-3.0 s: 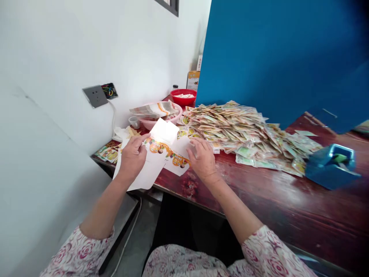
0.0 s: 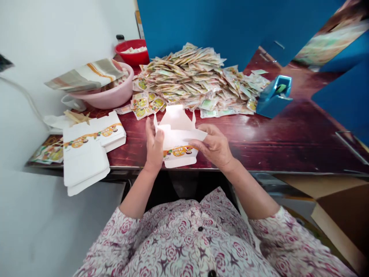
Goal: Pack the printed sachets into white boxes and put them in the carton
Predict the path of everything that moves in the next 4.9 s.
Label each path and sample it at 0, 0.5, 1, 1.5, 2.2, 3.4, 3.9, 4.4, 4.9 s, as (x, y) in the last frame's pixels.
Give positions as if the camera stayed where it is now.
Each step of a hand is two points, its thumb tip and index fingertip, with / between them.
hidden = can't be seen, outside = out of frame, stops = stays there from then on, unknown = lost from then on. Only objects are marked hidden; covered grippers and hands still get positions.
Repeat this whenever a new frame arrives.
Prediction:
white printed folding box: (178, 139) (180, 140) (185, 138) (186, 140) (184, 143) (158, 128) (143, 129) (131, 128) (134, 128)
right hand: (189, 140)/(191, 138) (198, 138)/(200, 126) (195, 133)/(191, 119) (189, 134)/(190, 114) (181, 135)/(179, 128) (185, 128)/(190, 111) (147, 149)/(143, 152) (154, 130)/(142, 128) (191, 95)/(185, 92)

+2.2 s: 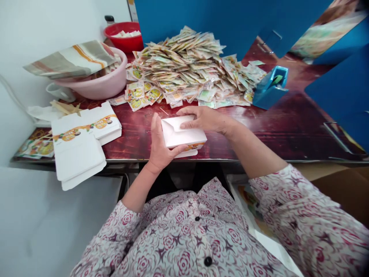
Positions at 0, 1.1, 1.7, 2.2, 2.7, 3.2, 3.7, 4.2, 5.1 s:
white printed folding box: (183, 135) (156, 118) (140, 120) (127, 119) stops
bunch of printed sachets: hidden hidden hidden hidden hidden (188, 109) (190, 135) (192, 139) (196, 152)
left hand: (187, 148)/(160, 116) (142, 135)/(121, 120) (115, 140)/(111, 126) (114, 118)/(115, 119) unknown
right hand: (179, 126)/(177, 119) (184, 119)/(189, 101) (144, 141)/(141, 145) (152, 121)/(139, 120) (189, 86)/(182, 83) (198, 115)/(192, 108) (193, 136)/(191, 122) (199, 138)/(193, 130) (193, 134)/(187, 130)

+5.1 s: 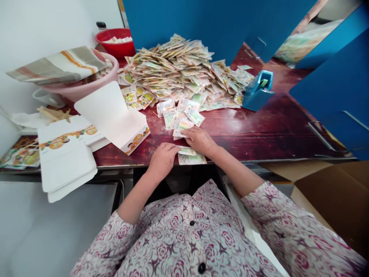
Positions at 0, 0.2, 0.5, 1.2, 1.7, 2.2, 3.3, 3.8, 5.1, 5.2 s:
bunch of printed sachets: (189, 155) (193, 155) (198, 155) (191, 151) (187, 151) (184, 150) stops
left hand: (174, 150)/(181, 149) (183, 151)/(187, 148) (194, 165)/(193, 156) (184, 149)/(186, 148) (179, 151)/(183, 144) (178, 152)/(180, 150) (176, 152)/(178, 153) (177, 154)/(180, 139) (177, 152)/(179, 150) (178, 154)/(181, 153)
right hand: (187, 137)/(180, 133) (194, 135)/(188, 130) (199, 135)/(194, 128) (189, 155)/(181, 145) (188, 127)/(185, 128) (195, 116)/(195, 115) (180, 144)/(178, 143) (182, 118)/(176, 114) (176, 138)/(172, 135) (178, 140)/(177, 144)

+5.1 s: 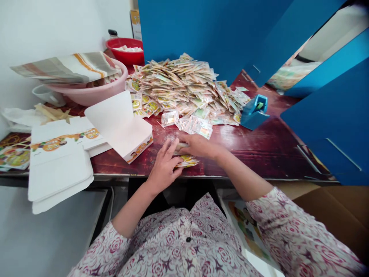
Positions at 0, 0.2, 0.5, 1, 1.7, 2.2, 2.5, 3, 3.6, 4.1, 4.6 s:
left hand: (180, 164)/(182, 163) (180, 166)/(183, 166) (180, 165)/(183, 150) (180, 167)/(184, 158) (178, 164)/(181, 155) (180, 167)/(185, 152) (181, 167)/(184, 150) (181, 168)/(184, 150) (181, 167)/(178, 139) (179, 168)/(183, 148) (180, 168)/(183, 147)
right hand: (179, 149)/(175, 146) (181, 153)/(180, 156) (201, 130)/(203, 124) (207, 121)/(206, 120) (180, 149)/(181, 156) (197, 125)/(197, 123) (201, 128)/(203, 128) (193, 137)/(194, 133) (184, 148)/(184, 155) (190, 129)/(188, 122) (184, 127)/(180, 122)

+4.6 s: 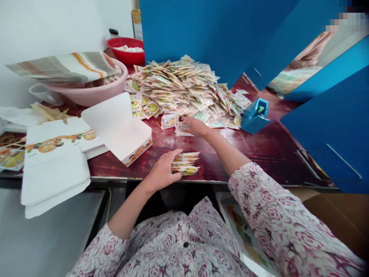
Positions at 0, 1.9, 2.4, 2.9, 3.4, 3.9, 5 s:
white printed folding box: (124, 136) (122, 143) (121, 142) (113, 138) stops
bunch of printed sachets: (186, 163) (128, 145) (124, 149) (121, 146) stops
small bunch of printed sachets: hidden hidden hidden hidden (180, 113) (190, 153) (190, 160)
left hand: (180, 172)/(183, 150) (108, 142)/(110, 135) (103, 142)/(107, 142) (127, 166)/(118, 152) (164, 154)/(170, 141) (184, 156)/(186, 156) (178, 166)/(183, 163)
right hand: (184, 129)/(180, 125) (126, 148)/(127, 131) (116, 150)/(122, 149) (163, 110)/(165, 101) (184, 116)/(180, 111) (205, 159)/(194, 153) (192, 131)/(192, 143)

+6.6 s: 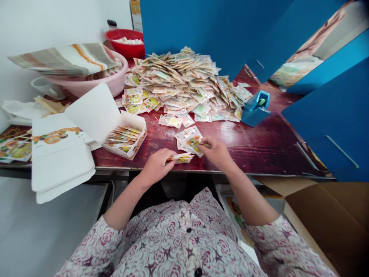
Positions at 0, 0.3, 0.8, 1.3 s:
right hand: (196, 145)/(197, 144) (194, 145)/(199, 143) (199, 142)/(201, 136) (189, 148)/(187, 138)

